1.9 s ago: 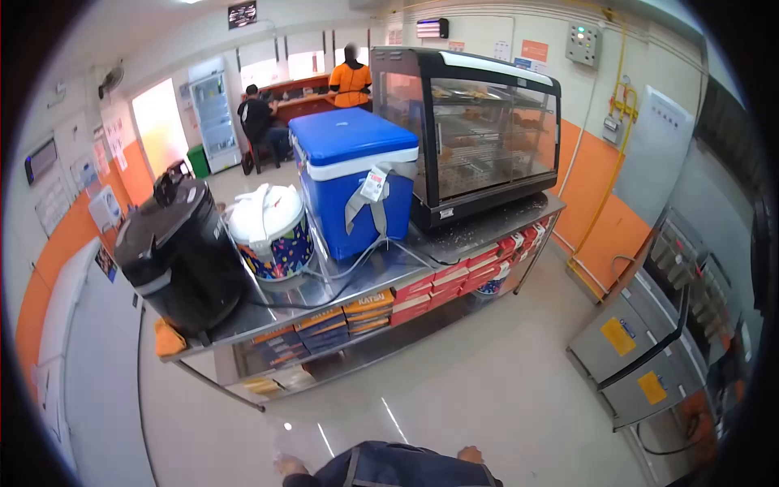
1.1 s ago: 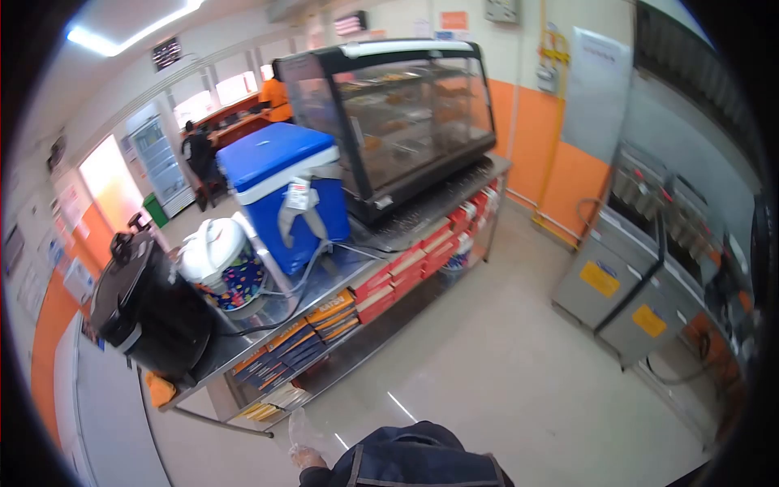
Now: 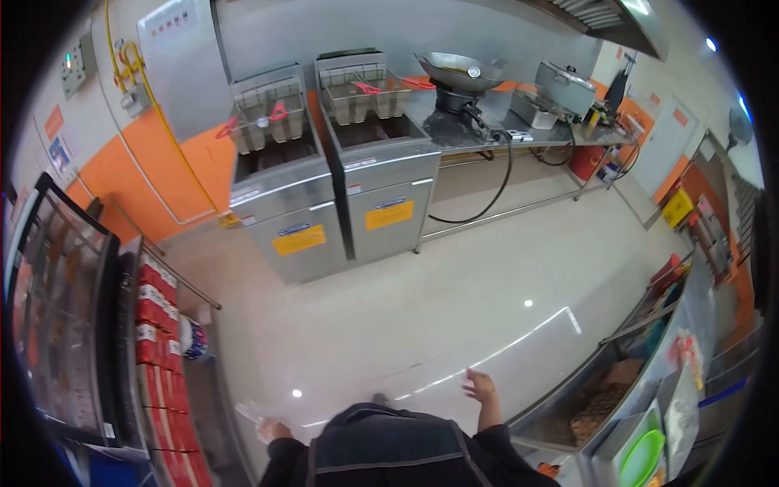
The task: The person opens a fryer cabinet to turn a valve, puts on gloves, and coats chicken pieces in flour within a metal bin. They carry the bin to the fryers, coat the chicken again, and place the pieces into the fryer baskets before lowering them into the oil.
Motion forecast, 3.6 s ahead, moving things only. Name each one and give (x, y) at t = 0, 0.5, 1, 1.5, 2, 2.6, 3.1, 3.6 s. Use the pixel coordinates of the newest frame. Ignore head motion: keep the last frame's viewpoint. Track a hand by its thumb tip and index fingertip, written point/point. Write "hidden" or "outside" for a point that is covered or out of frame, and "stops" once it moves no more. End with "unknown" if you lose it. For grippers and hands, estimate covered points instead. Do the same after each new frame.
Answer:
steel fryer cabinet door with yellow label: (388, 224) (388, 224) (388, 224) (388, 224) (395, 225) (375, 249) (366, 260) (366, 260)
left hand: (278, 427)/(273, 423) (293, 380)/(292, 381) (298, 317)/(296, 318) (462, 356)/(463, 360) (497, 390)/(497, 392) (525, 396)/(527, 399) (513, 395)/(513, 400) (456, 375)/(455, 378)
right hand: (468, 371)/(466, 373) (453, 299)/(458, 298) (435, 197)/(430, 205) (428, 182)/(425, 191) (425, 201)/(432, 179) (402, 261)/(397, 269) (464, 255)/(470, 256) (398, 244)/(402, 246)

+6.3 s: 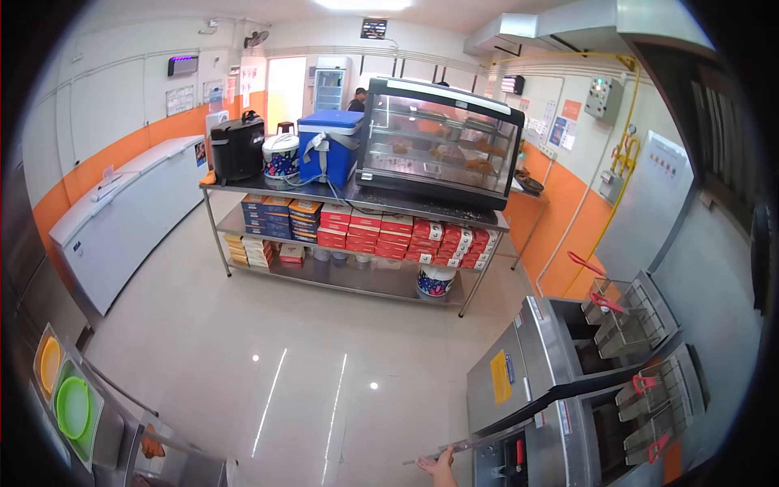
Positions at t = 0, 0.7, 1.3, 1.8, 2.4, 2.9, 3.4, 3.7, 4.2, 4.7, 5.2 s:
steel fryer cabinet door with yellow label: (444, 452) (494, 471) (507, 470) hidden hidden hidden hidden hidden (487, 478) stops
left hand: (239, 486)/outside outside (251, 482)/(248, 483) (187, 388)/(182, 390) (128, 297)/(127, 302) (108, 260)/(105, 263) (64, 273)/(61, 272) (60, 278)/(57, 281) (34, 299)/(32, 304) unknown
right hand: (449, 443)/(444, 459) outside outside (318, 362)/(316, 361) (160, 293)/(157, 299) (117, 261)/(114, 274) (76, 257)/(68, 268) (56, 262)/(50, 274) (29, 298)/(27, 310) unknown

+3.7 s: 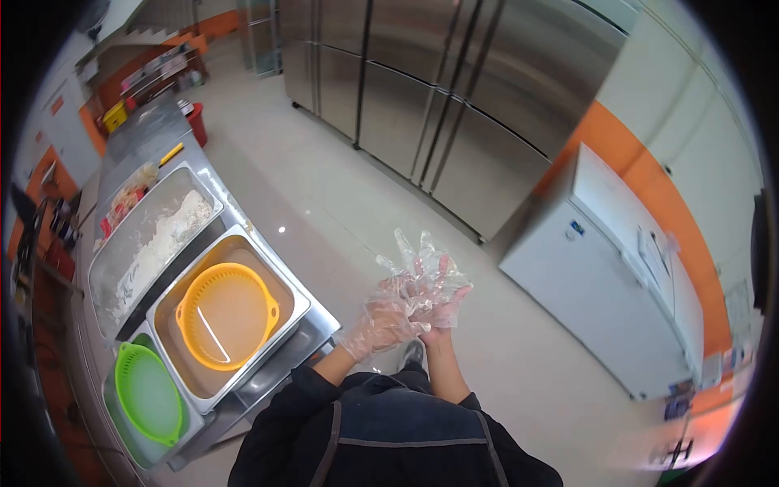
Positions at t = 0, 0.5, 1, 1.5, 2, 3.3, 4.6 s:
left hand: (418, 327)/(417, 308) (380, 199)/(371, 189) (283, 201)/(274, 197) (215, 174)/(205, 171) (184, 150)/(177, 152) (160, 216)/(154, 223) (171, 175)/(162, 182)
right hand: (475, 287)/(446, 261) (398, 165)/(367, 164) (267, 157)/(250, 167) (200, 141)/(183, 155) (158, 149)/(145, 164) (157, 174)/(155, 195) (146, 174)/(136, 186)

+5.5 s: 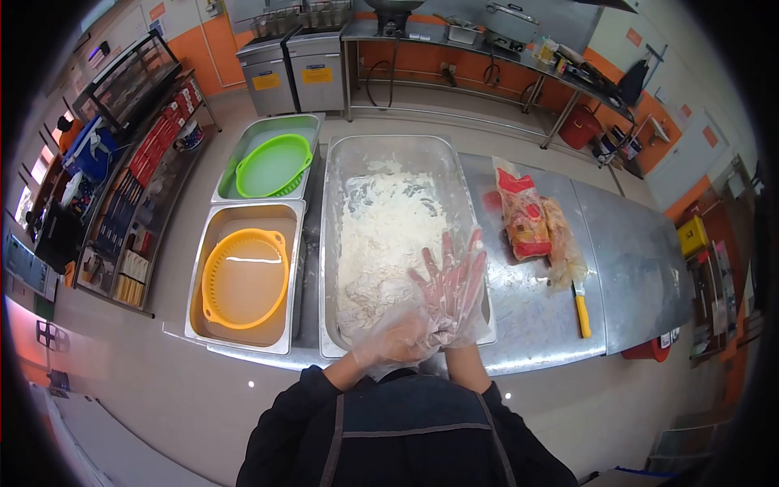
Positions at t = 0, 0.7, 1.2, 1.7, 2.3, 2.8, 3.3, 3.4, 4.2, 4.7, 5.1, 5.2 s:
heap of flour-coated chicken pieces: (375, 296) (375, 296) (394, 311) (400, 293) (398, 299) (399, 317) (394, 309) (404, 313) (407, 310) (403, 303) (404, 295) (403, 293)
left hand: (440, 341)/(446, 329) (359, 235)/(361, 215) (389, 281)/(376, 284) (377, 270)/(387, 273) (372, 246)/(380, 258) (389, 290)/(380, 302) (374, 267)/(377, 273) (392, 277)/(381, 296) (387, 291)/(382, 299) (389, 288)/(384, 288) (375, 243)/(386, 245) (381, 245)/(392, 247)
right hand: (485, 258)/(468, 233) (384, 243)/(375, 245) (413, 309)/(402, 283) (412, 271)/(408, 264) (413, 254)/(404, 262) (402, 308)/(403, 282) (419, 280)/(415, 265) (425, 279)/(424, 276) (425, 281)/(423, 291) (421, 288)/(423, 274) (410, 247)/(402, 245) (404, 250)/(397, 249)

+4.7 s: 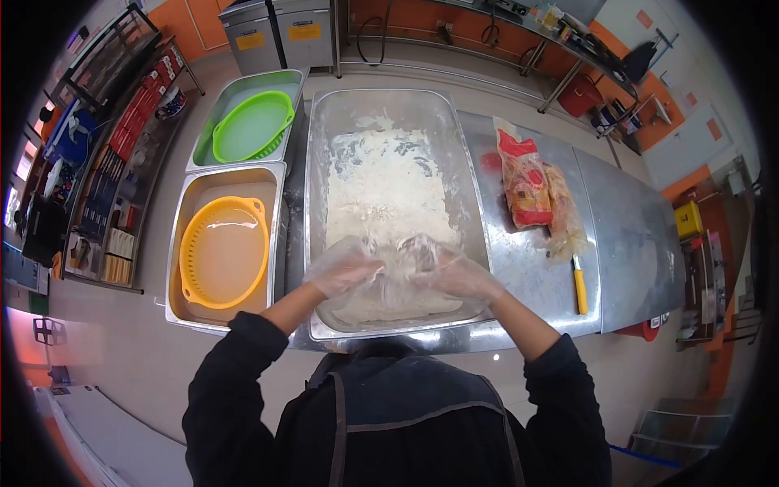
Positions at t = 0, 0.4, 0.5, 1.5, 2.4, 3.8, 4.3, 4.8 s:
heap of flour-coated chicken pieces: (396, 280) (396, 264) (395, 262) (389, 278) (398, 285) (395, 274) (398, 287) (392, 255)
left hand: (379, 261)/(374, 259) (364, 207)/(376, 209) (370, 210)/(382, 211) (373, 245)/(379, 245) (374, 241)/(367, 245) (374, 237)/(376, 244) (391, 251)/(395, 246) (365, 197)/(368, 209)
right hand: (417, 264)/(418, 246) (403, 211)/(394, 208) (396, 215)/(388, 214) (432, 252)/(419, 242) (417, 249)/(422, 239) (421, 271)/(414, 240) (400, 273)/(393, 256) (413, 201)/(419, 203)

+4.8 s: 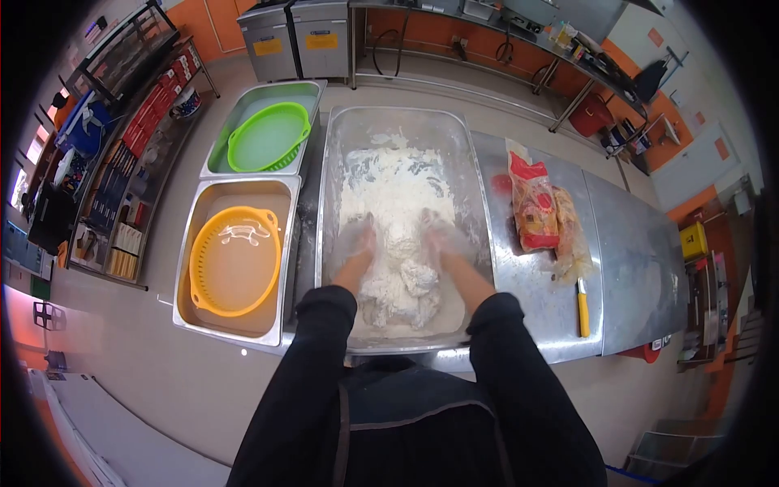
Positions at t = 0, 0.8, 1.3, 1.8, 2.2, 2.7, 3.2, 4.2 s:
heap of flour-coated chicken pieces: (400, 274) (401, 296) (396, 294) (398, 288) (404, 307) (412, 276) (404, 303) (395, 289)
left hand: (377, 216)/(380, 227) (397, 264)/(382, 275) (368, 233)/(361, 232) (374, 231)/(387, 236) (386, 287)/(380, 280) (384, 291)/(394, 297) (408, 270)/(398, 274) (365, 226)/(361, 225)
right hand: (424, 222)/(429, 223) (410, 279)/(416, 273) (436, 249)/(436, 250) (407, 245)/(405, 256) (423, 300)/(416, 278) (446, 277)/(437, 268) (403, 268)/(407, 285) (374, 253)/(381, 225)

